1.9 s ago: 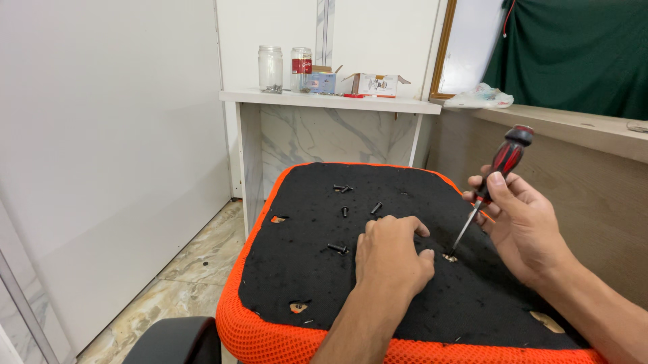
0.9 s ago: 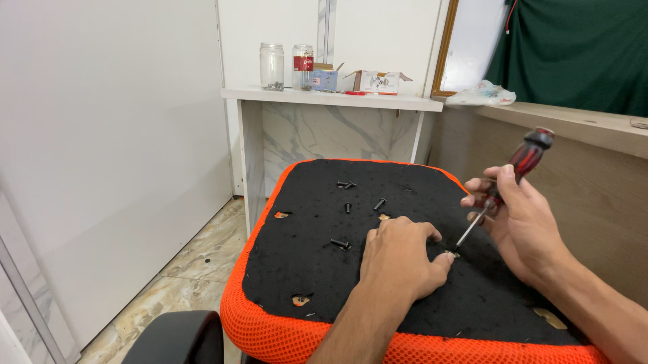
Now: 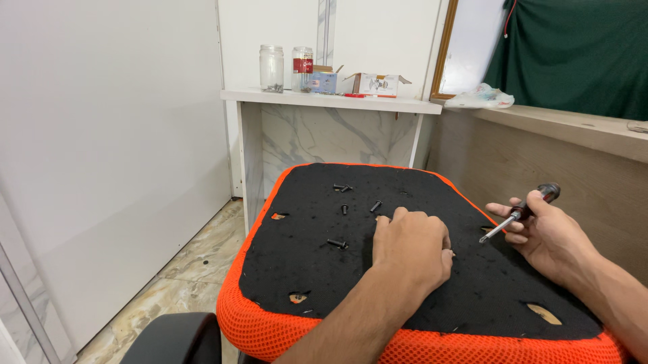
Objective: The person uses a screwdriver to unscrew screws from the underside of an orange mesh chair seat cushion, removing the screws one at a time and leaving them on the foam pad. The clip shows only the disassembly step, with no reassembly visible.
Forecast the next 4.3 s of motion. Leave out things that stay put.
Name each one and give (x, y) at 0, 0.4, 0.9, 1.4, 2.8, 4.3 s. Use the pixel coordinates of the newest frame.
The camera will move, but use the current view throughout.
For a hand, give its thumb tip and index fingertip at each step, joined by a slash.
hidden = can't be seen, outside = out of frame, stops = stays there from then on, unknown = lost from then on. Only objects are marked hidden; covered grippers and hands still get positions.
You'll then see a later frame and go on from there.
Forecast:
red and black screwdriver: (522, 210) (523, 212) (525, 210) (524, 210) (518, 210) (508, 206)
left hand: (448, 259)/(439, 254) (447, 255)/(442, 244) (452, 256)/(446, 246) (399, 254)/(390, 244) (406, 245)/(404, 247) (343, 240)/(340, 243)
right hand: (540, 192)/(516, 207) (540, 193)/(516, 205) (540, 194)/(517, 203) (541, 190)/(517, 202) (531, 189)/(510, 202) (519, 193)/(497, 199)

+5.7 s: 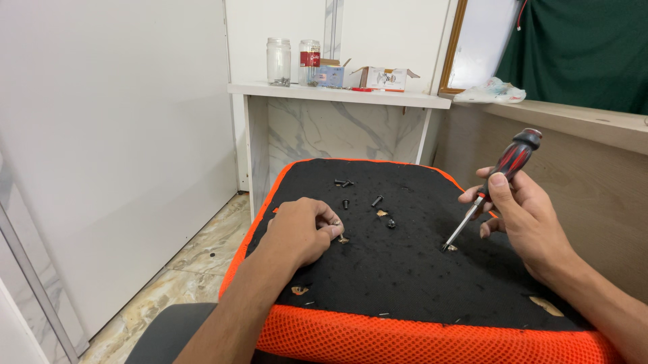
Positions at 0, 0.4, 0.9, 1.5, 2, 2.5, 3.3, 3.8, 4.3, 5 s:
red and black screwdriver: (496, 182) (497, 182) (470, 170) (366, 156) (408, 154) (402, 129) (416, 156) (404, 159) (442, 172) (396, 178)
black screw: hidden hidden (349, 234) (350, 227) (351, 222) (347, 209) (355, 230) (355, 232) (352, 239) (346, 249)
left hand: (337, 232)/(334, 230) (338, 238)/(340, 237) (351, 244)/(347, 239) (351, 245)/(341, 241) (354, 239)/(351, 230) (353, 229)/(349, 223) (357, 246)/(353, 239) (362, 245)/(349, 237) (344, 253)/(336, 248) (335, 259)/(335, 246)
right hand: (498, 174)/(478, 176) (497, 175)/(480, 177) (466, 176)/(472, 144) (355, 171)/(405, 99) (395, 156)/(460, 101) (388, 130)/(452, 65) (405, 156)/(470, 101) (393, 164)/(447, 103) (441, 162)/(491, 151) (388, 178)/(431, 128)

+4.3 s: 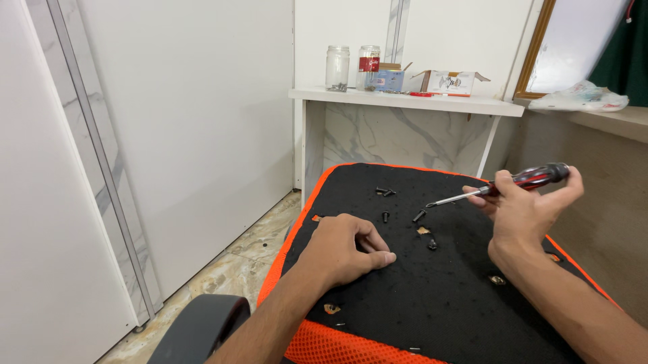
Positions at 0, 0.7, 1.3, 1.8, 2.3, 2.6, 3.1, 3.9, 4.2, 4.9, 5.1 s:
red and black screwdriver: (502, 186) (448, 189) (441, 190) (443, 191) (420, 186) (389, 181) (405, 182) (420, 172) (426, 179) (444, 191) (446, 189)
black screw: (396, 247) (390, 256) (385, 258) (384, 256) (381, 258) (378, 257) (379, 255) stops
left hand: (388, 260)/(380, 255) (378, 265)/(379, 252) (367, 262)/(377, 249) (375, 265)/(378, 252) (373, 263)/(377, 250) (362, 259)/(374, 246) (381, 271)/(379, 247) (393, 263)/(368, 228) (392, 263)/(369, 232) (385, 263)/(376, 239) (385, 263)/(376, 238)
right hand: (501, 175)/(564, 166) (439, 188)/(491, 139) (433, 190)/(486, 139) (431, 191)/(488, 139) (414, 183)/(453, 129) (385, 181)/(404, 118) (391, 182)/(418, 125) (404, 177)/(443, 109) (419, 184)/(449, 114) (440, 184)/(490, 127) (435, 190)/(490, 137)

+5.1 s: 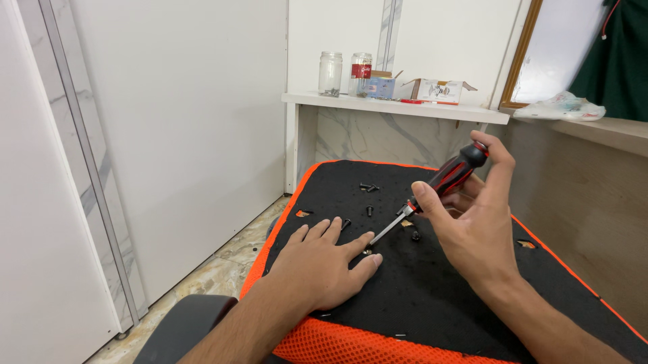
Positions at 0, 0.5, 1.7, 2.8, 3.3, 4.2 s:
red and black screwdriver: (433, 188) (428, 188) (419, 181) (424, 180) (429, 187) (431, 185)
left hand: (375, 261)/(367, 237) (376, 260)/(367, 236) (378, 260)/(338, 215) (374, 260)/(330, 225) (374, 260)/(332, 225) unknown
right hand: (423, 190)/(475, 139) (414, 188)/(468, 134) (409, 185)/(454, 125) (416, 182)/(458, 123) (421, 185)/(468, 136) (426, 184)/(472, 132)

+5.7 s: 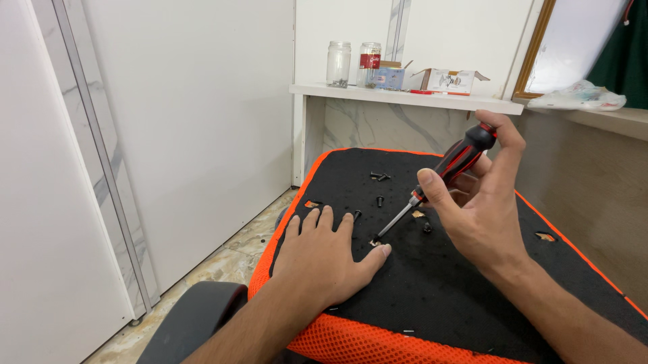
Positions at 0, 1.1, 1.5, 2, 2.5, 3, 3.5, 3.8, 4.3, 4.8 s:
red and black screwdriver: (440, 174) (412, 161) (424, 164) (428, 165) (433, 166) (432, 167) (426, 172) (428, 174) (448, 172) (445, 172)
left hand: (384, 251)/(345, 214) (383, 252)/(370, 229) (377, 247)/(343, 206) (348, 225)/(339, 203) (349, 236)/(351, 211) (359, 225)/(348, 208) (360, 225)/(349, 208) (360, 224)/(349, 209) (366, 228)/(351, 208) (370, 231)/(350, 208)
right hand: (428, 178)/(483, 118) (402, 169)/(432, 95) (416, 166)/(457, 103) (416, 170)/(461, 112) (433, 163)/(469, 107) (425, 164)/(465, 105) (416, 172)/(459, 117) (423, 173)/(464, 115) (445, 166)/(494, 116) (439, 170)/(488, 112)

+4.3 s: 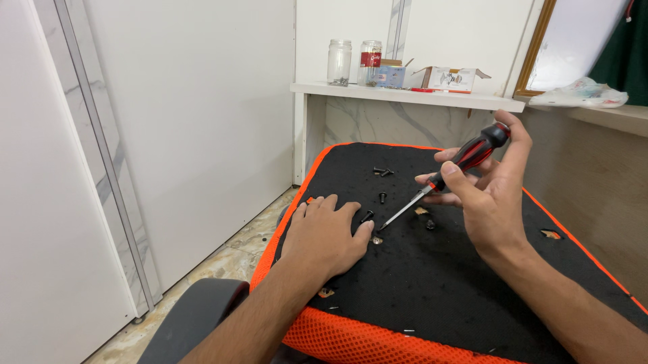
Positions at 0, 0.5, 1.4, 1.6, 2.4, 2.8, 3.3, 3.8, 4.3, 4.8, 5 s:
red and black screwdriver: (452, 170) (449, 170) (445, 169) (445, 168) (439, 166) (438, 167) (439, 169) (443, 171) (440, 169) (437, 166) (442, 174)
right hand: (449, 164)/(499, 114) (444, 168)/(493, 110) (430, 173)/(491, 99) (430, 175)/(492, 100) (434, 165)/(476, 100) (432, 165)/(474, 102) (431, 168)/(480, 113) (430, 169)/(481, 118) (439, 162)/(475, 105) (428, 170)/(472, 103) (426, 173)/(481, 120)

